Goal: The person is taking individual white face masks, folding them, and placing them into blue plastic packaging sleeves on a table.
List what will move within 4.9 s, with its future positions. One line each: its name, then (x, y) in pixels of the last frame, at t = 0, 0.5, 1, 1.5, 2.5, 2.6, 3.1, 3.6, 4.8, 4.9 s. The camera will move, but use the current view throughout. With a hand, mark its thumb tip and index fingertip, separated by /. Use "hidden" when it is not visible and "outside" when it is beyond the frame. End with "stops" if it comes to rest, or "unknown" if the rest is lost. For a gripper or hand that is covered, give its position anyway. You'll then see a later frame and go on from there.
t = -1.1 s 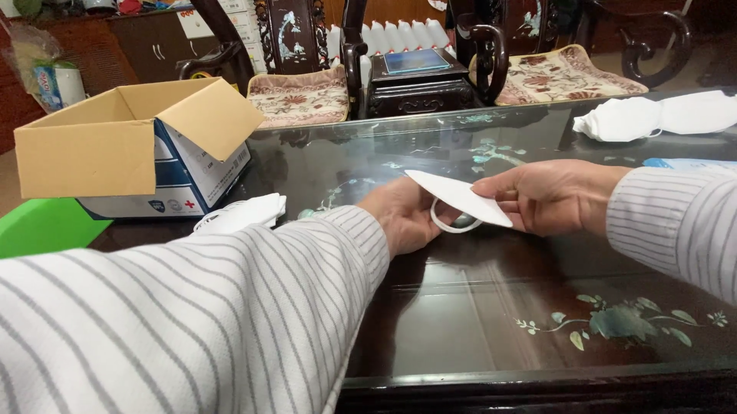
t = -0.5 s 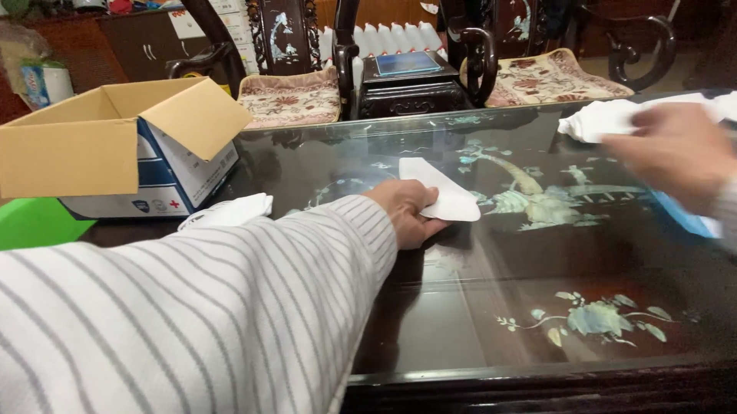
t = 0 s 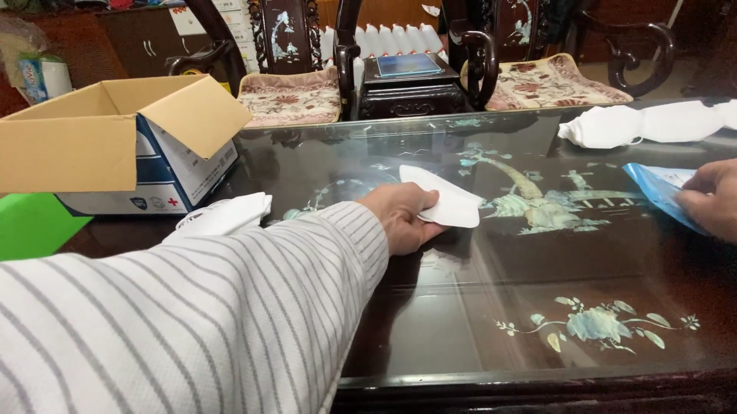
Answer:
blue and white plastic mask pouch: (670, 192) (478, 198) (487, 227) (493, 219) (581, 210) (633, 203) (665, 198) (677, 184) stops
white folded face mask: (228, 214) (228, 214) (228, 214) (228, 214) (228, 214) (228, 214) (241, 215) (248, 184) (448, 170) (452, 167)
left hand: (434, 194)/(434, 196) (447, 229)/(433, 213) (485, 198)/(478, 197) (461, 226)/(458, 218) (395, 210)/(394, 205) (400, 209)/(400, 205) (235, 218)/(203, 228) (234, 190)/(220, 201) (441, 197)/(444, 205) (439, 196)/(442, 204)
right hand: (673, 193)/(677, 196) (482, 179)/(481, 190) (484, 175)/(494, 166) (496, 192)/(478, 178) (578, 202)/(581, 212) (639, 205)/(636, 202) (668, 206)/(661, 182) (637, 147)/(674, 126) (463, 197)/(461, 201) (466, 194)/(464, 198)

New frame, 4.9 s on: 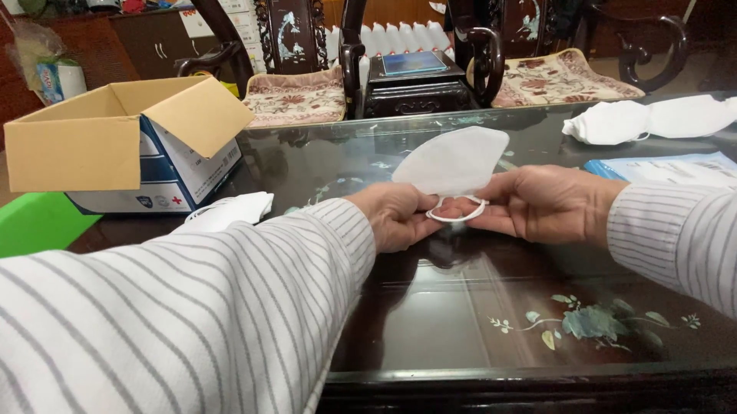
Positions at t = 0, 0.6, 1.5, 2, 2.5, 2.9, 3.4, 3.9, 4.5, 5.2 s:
blue and white plastic mask pouch: (670, 171) (670, 171) (594, 182) (474, 216) (496, 214) (495, 216) (493, 216) (643, 200) (677, 197) (677, 197)
white folded face mask: (453, 163) (455, 202) (468, 195) (443, 208) hidden hidden hidden hidden hidden hidden
left hand: (442, 193)/(446, 202) (440, 177)/(431, 187) (451, 185)/(450, 180) (437, 207)/(426, 202) (447, 222)/(469, 212) (438, 248)/(449, 233) (442, 213)/(434, 215) (375, 204)/(384, 203) (252, 196)/(242, 187) (208, 240)/(178, 212)
right hand: (468, 191)/(466, 195) (474, 176)/(490, 180) (615, 161)/(624, 174) (458, 170)/(471, 181) (500, 188)/(500, 161) (499, 194)/(496, 166) (483, 204)/(492, 215) (654, 192)/(663, 207) (687, 190)/(692, 199) (686, 182)/(691, 196)

